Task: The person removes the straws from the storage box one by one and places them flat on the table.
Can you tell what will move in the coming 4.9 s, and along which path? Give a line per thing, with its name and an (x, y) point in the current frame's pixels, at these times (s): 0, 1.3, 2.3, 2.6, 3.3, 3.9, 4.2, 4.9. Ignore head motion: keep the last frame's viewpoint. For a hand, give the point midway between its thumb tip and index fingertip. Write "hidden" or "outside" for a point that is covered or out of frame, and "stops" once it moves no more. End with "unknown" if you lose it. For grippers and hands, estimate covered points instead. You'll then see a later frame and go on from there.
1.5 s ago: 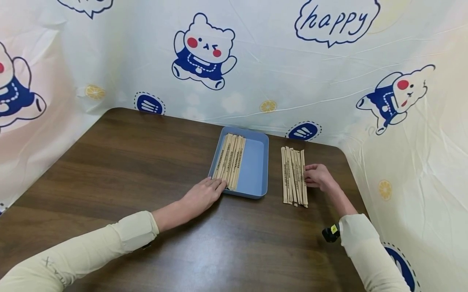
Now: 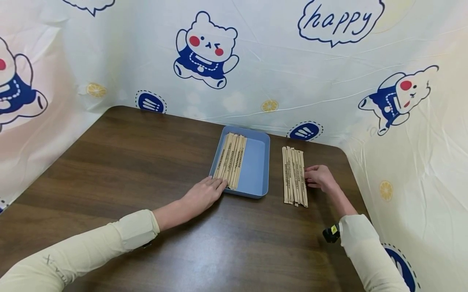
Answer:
right hand: (298, 173) (261, 157) (239, 163) (236, 164) (238, 166) (237, 165) (237, 165) (243, 163)

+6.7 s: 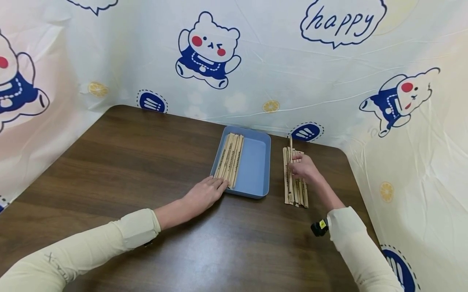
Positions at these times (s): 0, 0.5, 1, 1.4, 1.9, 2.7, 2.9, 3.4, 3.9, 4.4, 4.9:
paper-wrapped straw: (290, 165) (298, 173) (298, 176) (296, 176) (294, 177) hidden hidden hidden hidden hidden hidden
right hand: (284, 162) (291, 169) (290, 171) (289, 172) (288, 170) (262, 151) (255, 151) (241, 156) (234, 158) (235, 163) (237, 165)

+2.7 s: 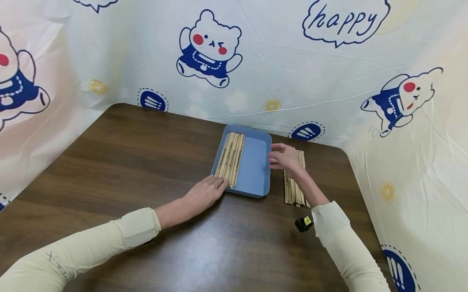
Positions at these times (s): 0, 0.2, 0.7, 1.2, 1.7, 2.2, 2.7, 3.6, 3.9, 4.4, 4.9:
paper-wrapped straw: (240, 161) (240, 161) (240, 161) (240, 161) (240, 161) (242, 162) (246, 163) (256, 161) (268, 159) (284, 166) (288, 171)
right hand: (263, 150) (256, 150) (241, 156) (235, 157) (235, 162) (237, 164) (240, 165) (249, 160) (262, 157) (280, 165) (283, 170)

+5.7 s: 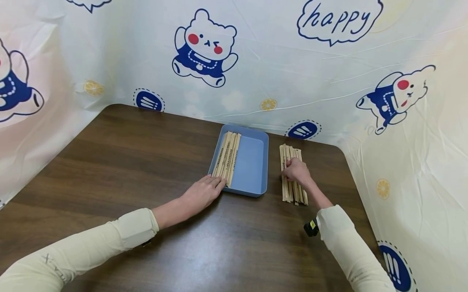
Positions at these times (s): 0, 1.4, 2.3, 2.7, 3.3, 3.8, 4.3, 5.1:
left hand: (212, 185) (213, 185) (213, 184) (215, 185) (226, 170) (230, 157) (232, 151) (234, 148)
right hand: (282, 172) (252, 183) (249, 193) stops

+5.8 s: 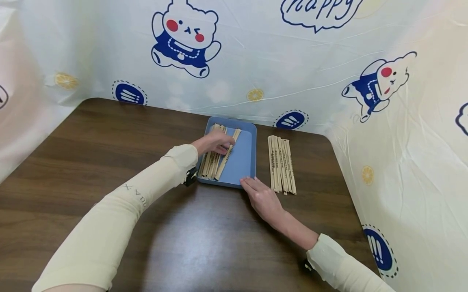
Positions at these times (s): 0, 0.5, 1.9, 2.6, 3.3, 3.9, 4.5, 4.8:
paper-wrapped straw: (228, 153) (231, 154) (233, 154) (235, 155) (232, 150) (204, 137) (179, 145) (176, 147)
left hand: (224, 140) (228, 144) (232, 150) (231, 150) (230, 142) (201, 126) (175, 135) (171, 137)

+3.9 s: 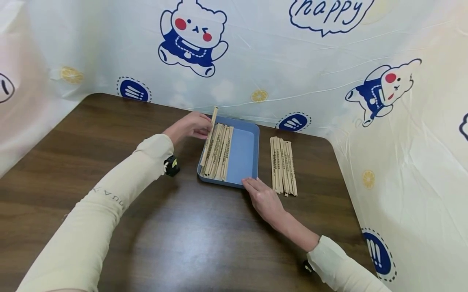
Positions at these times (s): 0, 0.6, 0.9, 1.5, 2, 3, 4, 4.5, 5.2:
paper-wrapped straw: (209, 136) (184, 143) (180, 145) stops
left hand: (205, 125) (179, 134) (175, 136) (173, 138) (173, 136) (212, 133) (226, 140) (229, 142) (230, 150)

